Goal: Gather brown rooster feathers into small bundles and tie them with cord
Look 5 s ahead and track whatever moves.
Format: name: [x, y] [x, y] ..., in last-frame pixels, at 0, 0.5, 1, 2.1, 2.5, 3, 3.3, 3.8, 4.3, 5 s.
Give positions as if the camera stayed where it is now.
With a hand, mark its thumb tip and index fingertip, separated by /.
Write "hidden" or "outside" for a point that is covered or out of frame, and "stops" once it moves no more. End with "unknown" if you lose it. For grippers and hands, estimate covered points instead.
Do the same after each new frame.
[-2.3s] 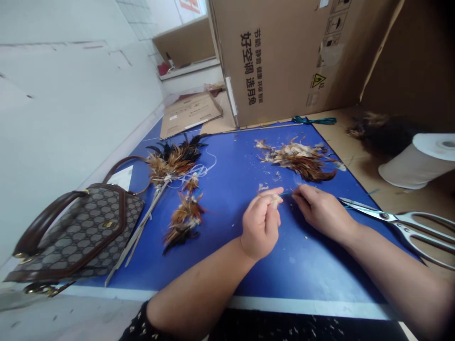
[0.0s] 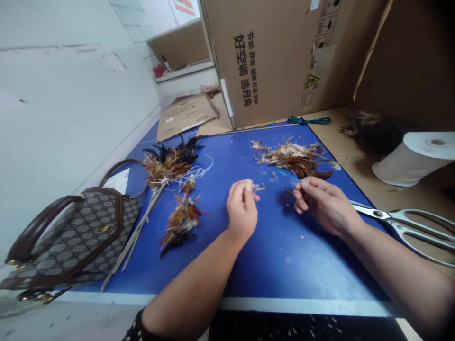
small brown feather bundle: [250, 188] [290, 230] [269, 214] [228, 190] [227, 189] [265, 217] [259, 205] [265, 206] [263, 211] [255, 206]
short teal cord: [291, 177] [319, 195] [299, 193] hidden hidden [286, 205] outside [352, 183] stops
left hand: [248, 188]/[256, 186] [301, 218]/[303, 230] [278, 199]/[281, 209] [224, 179]/[226, 180] [219, 174]/[223, 178] [273, 201]/[278, 211] [263, 189]/[268, 197] [267, 192]/[272, 198] [273, 196]/[275, 205] [264, 190]/[265, 198]
right hand: [301, 182]/[299, 191] [316, 174]/[310, 179] [307, 175]/[302, 184] unknown

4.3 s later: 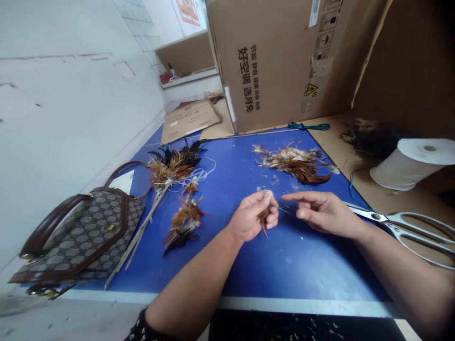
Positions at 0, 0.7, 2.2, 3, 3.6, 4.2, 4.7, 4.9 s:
small brown feather bundle: [264, 211] [257, 206] [282, 215] [292, 223] [282, 206] [279, 214] [278, 214] [287, 214]
left hand: [273, 197]/[276, 206] [265, 191]/[266, 199] [288, 216]/[286, 225] [285, 224]/[289, 232] [279, 211]/[287, 217] [274, 214]/[282, 217] [273, 214]/[279, 218] [281, 214]/[285, 223]
right hand: [293, 212]/[281, 199] [317, 184]/[322, 189] [292, 216]/[294, 221] [289, 212]/[293, 222] [286, 210]/[291, 220] [283, 218]/[286, 226] [280, 219]/[283, 227] [286, 207]/[288, 217]

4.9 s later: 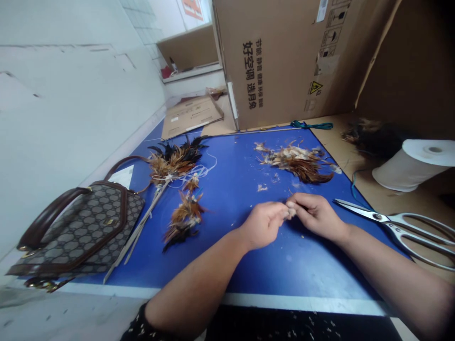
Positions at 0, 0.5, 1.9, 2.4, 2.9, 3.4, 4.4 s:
small brown feather bundle: [289, 212] [286, 207] [290, 221] [285, 215] [281, 209] [274, 211] [276, 212]
left hand: [283, 212]/[287, 221] [280, 209]/[283, 219] [283, 219]/[288, 227] [278, 217]/[284, 223] [283, 200]/[286, 208] [278, 197]/[279, 200] [282, 197]/[283, 208]
right hand: [288, 206]/[290, 216] [286, 206]/[288, 216] [289, 207]/[291, 217] [287, 210]/[289, 221] [290, 201]/[287, 197] [288, 209]/[279, 201] [290, 201]/[287, 202]

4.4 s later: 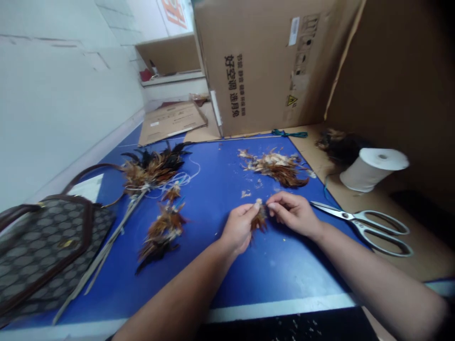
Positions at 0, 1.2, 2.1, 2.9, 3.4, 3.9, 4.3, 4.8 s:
small brown feather bundle: [259, 217] [268, 234] [263, 229] [264, 232] [263, 237] [262, 229] [260, 225] [261, 223]
left hand: [263, 202]/[265, 213] [281, 225]/[269, 219] [273, 211]/[266, 218] [272, 215]/[266, 220] [274, 224]/[266, 228] [272, 216]/[268, 219] [271, 213]/[269, 216] [268, 209]/[265, 211]
right hand: [271, 206]/[268, 206] [267, 210]/[269, 211] [273, 208]/[268, 207] [277, 211]/[275, 218] [273, 217]/[267, 222] [275, 211]/[270, 215] [274, 214]/[273, 218] [270, 210]/[267, 211]

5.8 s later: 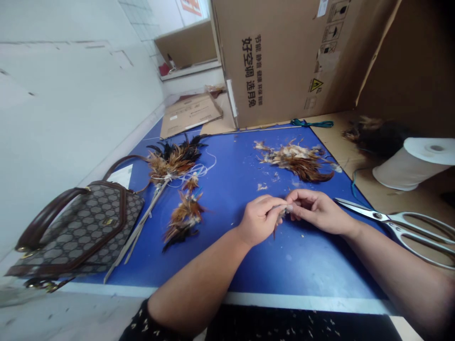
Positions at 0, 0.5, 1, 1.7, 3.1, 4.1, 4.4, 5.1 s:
small brown feather bundle: [281, 217] [279, 212] [281, 217] [282, 225] [279, 213] [183, 180] [180, 187] [180, 187]
left hand: [282, 207]/[288, 207] [278, 201]/[281, 203] [280, 204]/[282, 207] [285, 209]/[281, 205] [278, 196]/[273, 196] [172, 170]/[168, 170] [163, 176]/[153, 171] [285, 201]/[291, 198]
right hand: [288, 209]/[289, 210] [291, 200]/[292, 203] [291, 200]/[294, 204] [292, 203]/[292, 207] [288, 207]/[283, 203] [289, 207]/[284, 208] [289, 206]/[284, 209] [298, 175]/[293, 177]

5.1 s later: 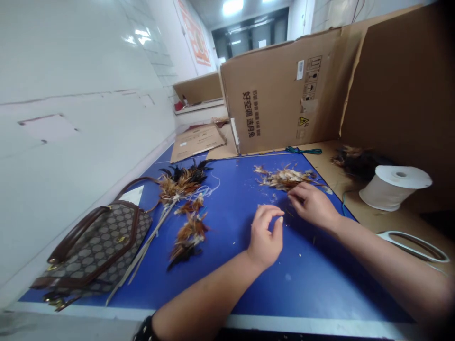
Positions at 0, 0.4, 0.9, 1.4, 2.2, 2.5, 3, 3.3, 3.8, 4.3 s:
pile of loose brown and cream feathers: [288, 179] [282, 178] [279, 179] [284, 179] [282, 187] [285, 186] [290, 188] stops
left hand: [279, 219]/[284, 216] [274, 224]/[281, 221] [324, 301]/[325, 297] [324, 292]/[330, 289] outside outside outside outside outside outside
right hand: [291, 196]/[287, 198] [286, 185]/[286, 186] [262, 171]/[263, 169] [252, 195]/[251, 186] [235, 290]/[216, 266] [246, 216]/[241, 202] outside/[268, 290] [286, 246]/[264, 231] [318, 271]/[290, 241] [326, 267]/[307, 236]

